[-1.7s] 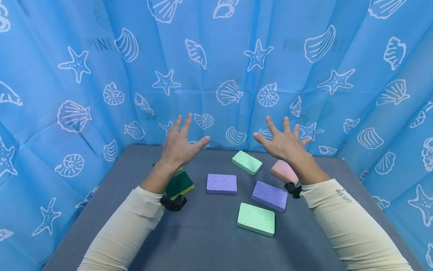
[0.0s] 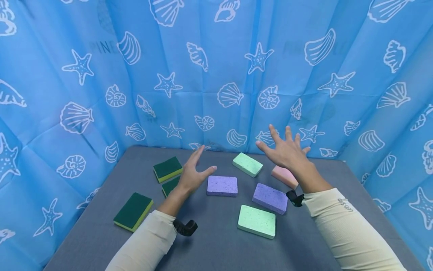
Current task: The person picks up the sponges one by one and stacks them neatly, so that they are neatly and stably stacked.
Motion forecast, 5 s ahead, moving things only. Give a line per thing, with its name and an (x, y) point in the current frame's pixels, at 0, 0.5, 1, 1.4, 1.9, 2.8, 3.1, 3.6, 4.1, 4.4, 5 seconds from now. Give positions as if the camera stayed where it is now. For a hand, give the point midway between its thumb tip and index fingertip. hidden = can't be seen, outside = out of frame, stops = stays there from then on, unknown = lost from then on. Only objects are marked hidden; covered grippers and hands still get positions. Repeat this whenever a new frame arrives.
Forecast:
left hand: (214, 156) (216, 165) (217, 172) (217, 176) (218, 180) stops

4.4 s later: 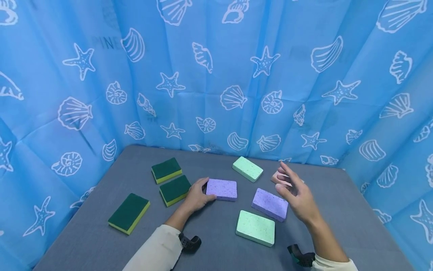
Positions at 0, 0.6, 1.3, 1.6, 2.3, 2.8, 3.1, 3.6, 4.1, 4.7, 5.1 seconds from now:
light green sponge: (256, 228) (256, 228) (256, 228) (256, 228) (256, 227) (256, 221) (257, 213) (252, 197) (247, 188) (239, 183) (231, 181)
right hand: (284, 174) (281, 193) (275, 209) (270, 220) (269, 232) (269, 226) (269, 217) (266, 201) (262, 191) (253, 184) (245, 181)

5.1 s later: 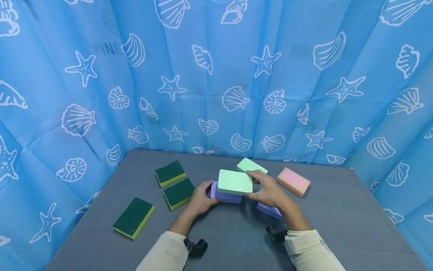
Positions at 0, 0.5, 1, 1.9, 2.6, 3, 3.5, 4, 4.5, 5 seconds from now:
light green sponge: (235, 183) (229, 184) (227, 185) stops
right hand: (249, 182) (243, 184) (241, 184) (241, 187) (241, 187) (241, 187) (243, 185) (251, 179) (258, 178) (273, 186)

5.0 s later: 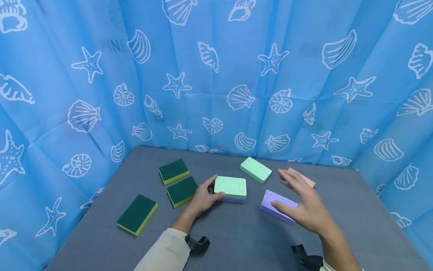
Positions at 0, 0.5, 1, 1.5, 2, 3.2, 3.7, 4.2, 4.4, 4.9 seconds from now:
purple sponge: (279, 207) (279, 207) (279, 207) (279, 207) (279, 207) (280, 205) (282, 202) (280, 193) (279, 189) (271, 182)
right hand: (279, 187) (290, 189) (296, 194) (295, 197) (294, 201) (296, 211) (298, 208) (295, 199) (293, 195) (284, 189)

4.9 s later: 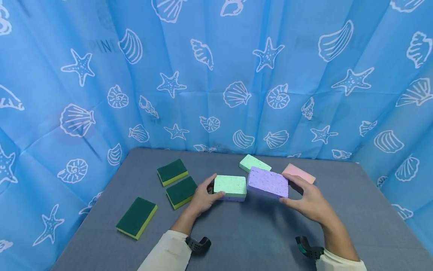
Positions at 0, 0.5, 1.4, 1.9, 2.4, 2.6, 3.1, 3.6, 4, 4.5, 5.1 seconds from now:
light green sponge: (230, 186) (230, 186) (229, 190) (230, 193) stops
purple sponge: (268, 183) (255, 178) (236, 176) (232, 178) stops
right hand: (283, 186) (272, 180) (253, 177) (248, 178) stops

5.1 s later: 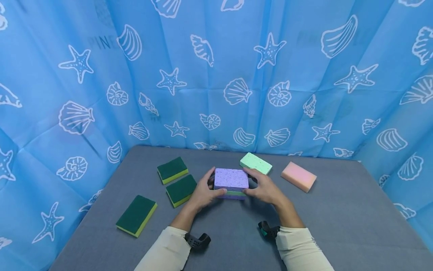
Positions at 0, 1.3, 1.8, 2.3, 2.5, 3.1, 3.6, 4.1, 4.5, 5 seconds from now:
right hand: (247, 179) (247, 179) (247, 179) (249, 177) (251, 175) (264, 162) (268, 160) (268, 162) (269, 165) (269, 168)

